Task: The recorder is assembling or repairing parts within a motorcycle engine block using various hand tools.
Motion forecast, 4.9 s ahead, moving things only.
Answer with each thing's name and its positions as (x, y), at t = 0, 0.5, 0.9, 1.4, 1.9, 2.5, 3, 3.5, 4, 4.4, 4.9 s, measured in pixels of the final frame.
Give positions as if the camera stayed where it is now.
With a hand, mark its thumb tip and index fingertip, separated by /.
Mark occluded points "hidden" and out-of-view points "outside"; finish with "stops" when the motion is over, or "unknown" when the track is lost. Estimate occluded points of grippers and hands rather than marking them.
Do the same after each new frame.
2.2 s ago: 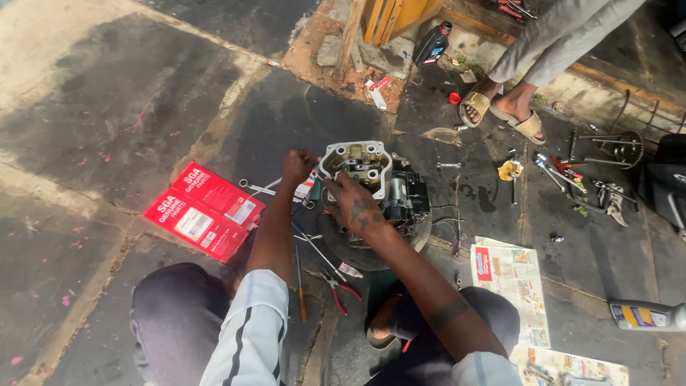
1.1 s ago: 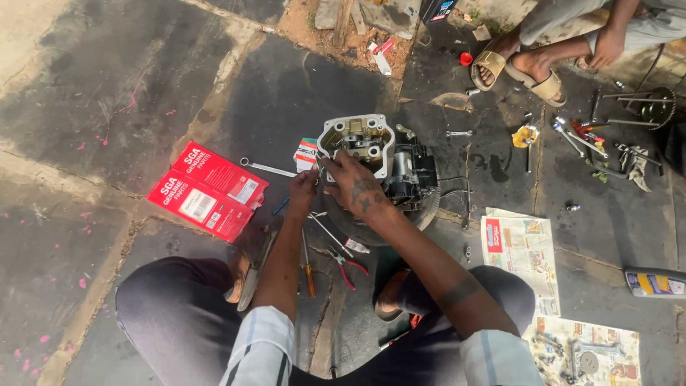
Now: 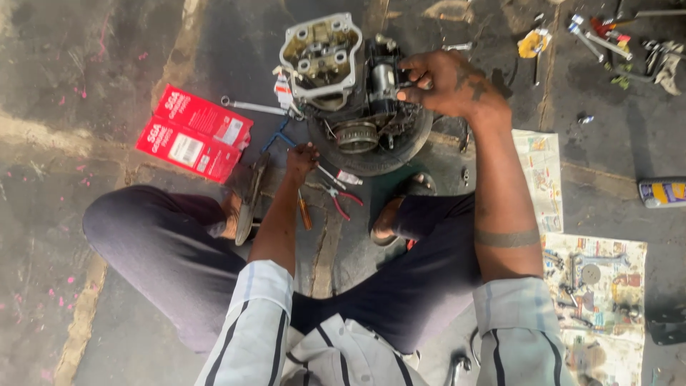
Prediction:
red cloth rag: (411, 246) (411, 246) (457, 257) (477, 186) (408, 194) stops
long thin bolt: hidden hidden hidden hidden hidden hidden (576, 278) (555, 223) (588, 42) outside hidden
long thin bolt: hidden hidden hidden hidden hidden hidden hidden hidden (603, 46) outside outside
left hand: (314, 141)/(317, 147) (356, 132)/(357, 128) (599, 85)/(595, 77) (486, 191)/(487, 185) (479, 235)/(478, 228) (448, 252)/(442, 246) (442, 251)/(436, 246) (487, 207)/(484, 207) (565, 14)/(554, 11) outside outside
right hand: (401, 98)/(405, 64) (484, 214)/(483, 211) (481, 274)/(476, 274) (517, 188)/(507, 187) (458, 250)/(459, 249) (531, 256)/(534, 251) (561, 271)/(559, 267) (552, 219)/(553, 218) (589, 50)/(618, 42) outside outside

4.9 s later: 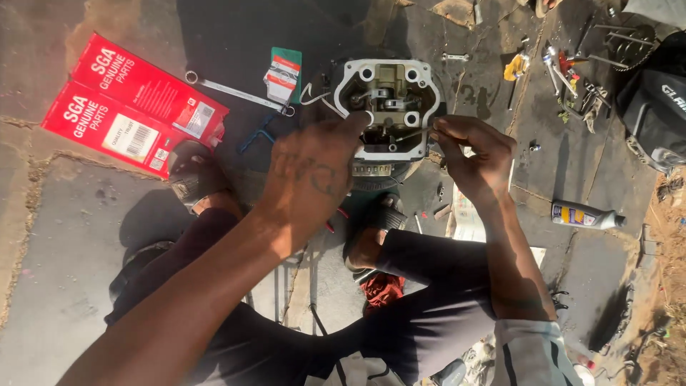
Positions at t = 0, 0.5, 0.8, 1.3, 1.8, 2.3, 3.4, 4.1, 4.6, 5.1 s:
T-handle socket wrench: hidden hidden hidden hidden hidden hidden hidden hidden (399, 291) (370, 250)
left hand: (339, 155)/(360, 118) (361, 133)/(366, 106) (356, 132)/(365, 107) (361, 129)/(367, 113) (420, 128)/(422, 109) (384, 135)/(383, 127) (378, 140)/(372, 135) (372, 148)/(363, 142) (423, 178)/(430, 168) (459, 290)/(474, 268)
right hand: (437, 133)/(438, 122) (422, 141)/(416, 137) (417, 141)/(414, 137) (414, 158)/(415, 150) (457, 142)/(456, 136) (481, 159)/(486, 147) (469, 149)/(470, 146) (490, 156)/(492, 150) (410, 267)/(419, 262) (363, 277)/(363, 267)

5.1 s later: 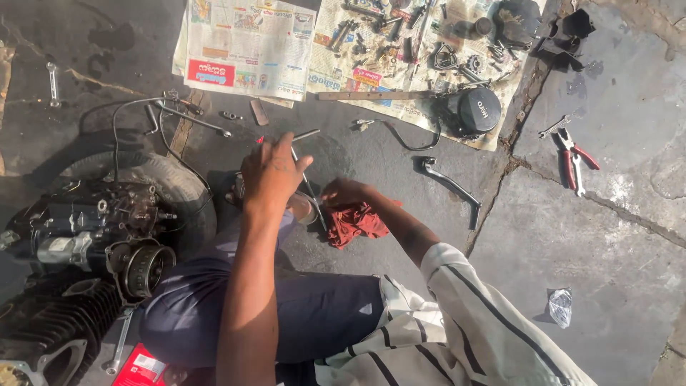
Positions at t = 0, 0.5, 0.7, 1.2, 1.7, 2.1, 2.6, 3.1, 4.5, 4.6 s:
flat steel spanner: hidden hidden hidden (425, 24) (425, 24) (421, 3) (218, 43) stops
bunch of cylinder head bolts: hidden hidden hidden hidden hidden hidden (422, 27) (408, 36) (416, 13) (402, 30)
left hand: (307, 162)/(288, 134) (278, 155)/(259, 123) (298, 154)/(284, 132) (345, 162)/(338, 145) (369, 170)/(365, 159) (368, 175)/(366, 169) (370, 174)/(369, 171) (370, 177)/(372, 176) (375, 154)/(379, 150) (376, 153)/(378, 138)
right hand: (327, 194)/(319, 189) (296, 94)/(300, 84) (335, 111)/(337, 107) (386, 173)/(397, 164) (382, 161)/(389, 156) (408, 63)/(414, 63) (429, 32)/(442, 24) (409, 50)/(419, 32) (405, 22)/(405, 30) (398, 38)/(392, 44)

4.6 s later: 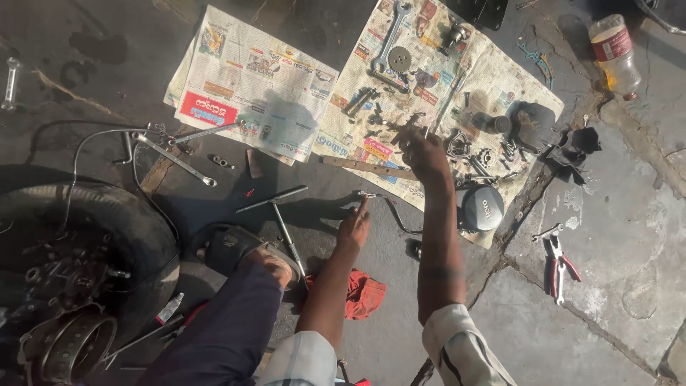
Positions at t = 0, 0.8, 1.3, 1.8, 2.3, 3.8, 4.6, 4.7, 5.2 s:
bunch of cylinder head bolts: (413, 129) outside outside outside outside outside outside outside outside
left hand: (361, 227)/(365, 212) outside outside outside outside outside outside outside outside
right hand: (407, 135)/(400, 139) outside outside outside outside outside outside outside outside

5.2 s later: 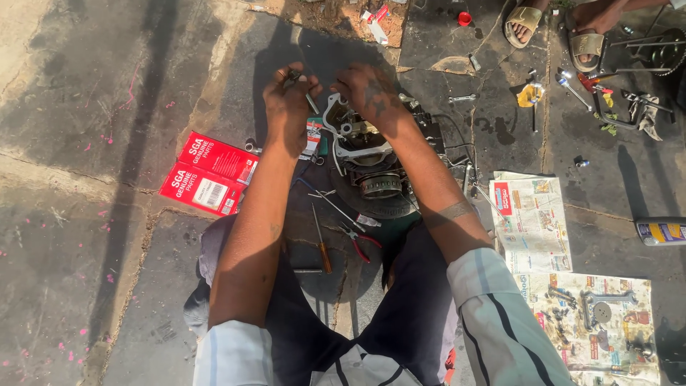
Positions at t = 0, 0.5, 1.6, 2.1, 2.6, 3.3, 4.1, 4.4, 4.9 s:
long ring spanner: (466, 180) (466, 180) (466, 180) (466, 180) (466, 180) (458, 163) hidden (416, 243) (450, 158)
bunch of cylinder head bolts: (300, 88) (321, 111) hidden hidden hidden hidden hidden hidden hidden
left hand: (304, 80)/(303, 67) (336, 107)/(328, 97) (349, 110)/(337, 110) unknown
right hand: (334, 88)/(341, 85) (366, 76)/(360, 57) (438, 119)/(445, 109) (476, 152)/(484, 156) unknown

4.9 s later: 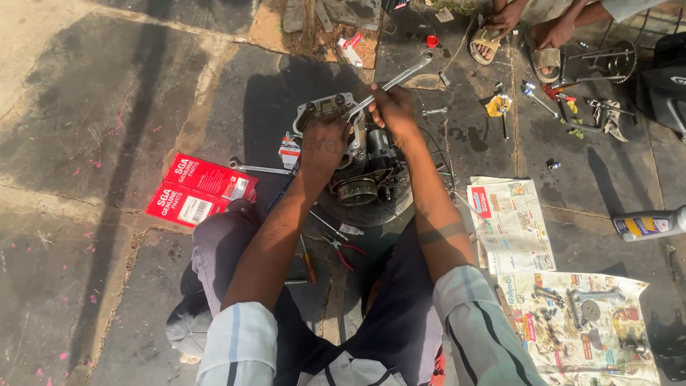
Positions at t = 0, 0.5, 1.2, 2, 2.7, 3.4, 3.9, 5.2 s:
long ring spanner: (386, 87) (405, 105) (401, 101) (378, 167) (351, 166) (376, 150) (359, 157) (364, 151)
right hand: (375, 88)/(370, 97) (385, 99)/(378, 106) (399, 89)/(390, 95) (356, 152)/(356, 151) (352, 158)/(352, 158) (358, 143)/(353, 136) (349, 149)/(345, 144) (364, 138)/(356, 138)

